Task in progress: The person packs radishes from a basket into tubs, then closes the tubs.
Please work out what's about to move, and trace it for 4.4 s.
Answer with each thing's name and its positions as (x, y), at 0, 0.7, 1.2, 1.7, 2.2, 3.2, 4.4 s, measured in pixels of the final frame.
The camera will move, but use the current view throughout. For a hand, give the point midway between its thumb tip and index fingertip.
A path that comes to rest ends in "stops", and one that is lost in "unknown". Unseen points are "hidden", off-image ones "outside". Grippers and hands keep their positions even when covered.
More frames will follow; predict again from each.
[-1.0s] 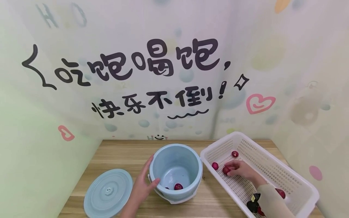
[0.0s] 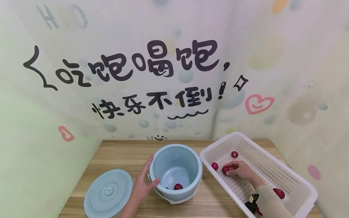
dark red radish: (225, 170) (225, 162) (223, 158) (217, 156) (208, 155) (193, 167) (164, 179)
right hand: (224, 170) (224, 162) (222, 157) (217, 156) (208, 155) (196, 155) (208, 151)

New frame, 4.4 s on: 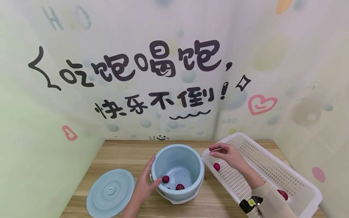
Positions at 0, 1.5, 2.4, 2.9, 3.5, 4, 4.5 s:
right hand: (210, 151) (224, 153) (221, 161) (219, 165) (215, 167) stops

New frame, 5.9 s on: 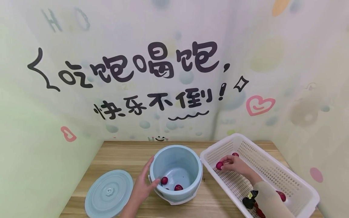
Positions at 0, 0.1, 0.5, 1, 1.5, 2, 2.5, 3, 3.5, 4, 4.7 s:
magenta radish: (220, 165) (220, 165) (220, 163) (219, 161) (216, 159) (210, 159) (205, 160) (199, 160) (191, 172) (170, 186) (170, 186)
right hand: (220, 165) (220, 164) (221, 163) (220, 160) (217, 158) (210, 158) (205, 158) (200, 159) (198, 157) (202, 155) (210, 153)

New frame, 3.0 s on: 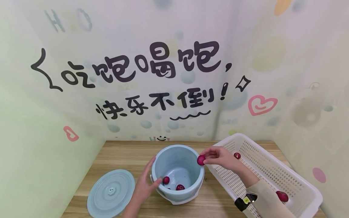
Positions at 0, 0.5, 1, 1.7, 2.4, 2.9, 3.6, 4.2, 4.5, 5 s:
magenta radish: (201, 160) (193, 172) (172, 185) stops
right hand: (201, 159) (199, 157) (203, 155) (212, 153) (222, 150) (227, 149) (237, 149) (236, 155) stops

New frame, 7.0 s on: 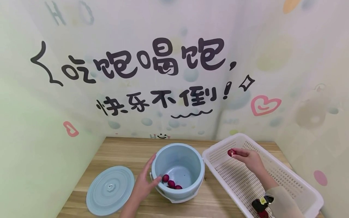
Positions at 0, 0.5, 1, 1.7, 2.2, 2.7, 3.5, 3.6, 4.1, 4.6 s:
red radish with white tip: (231, 153) (227, 152) (219, 151) (205, 156) (191, 180) (171, 170) stops
right hand: (231, 152) (227, 151) (220, 151) (204, 155) (199, 158) (215, 158) (247, 170) (250, 171) (258, 185) (255, 201)

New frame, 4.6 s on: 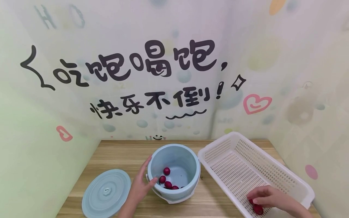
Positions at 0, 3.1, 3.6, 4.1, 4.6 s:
round red radish: (258, 210) (251, 202) (252, 193) (251, 185) (246, 179)
right hand: (250, 198) (252, 200) (254, 191) (252, 183) (247, 177)

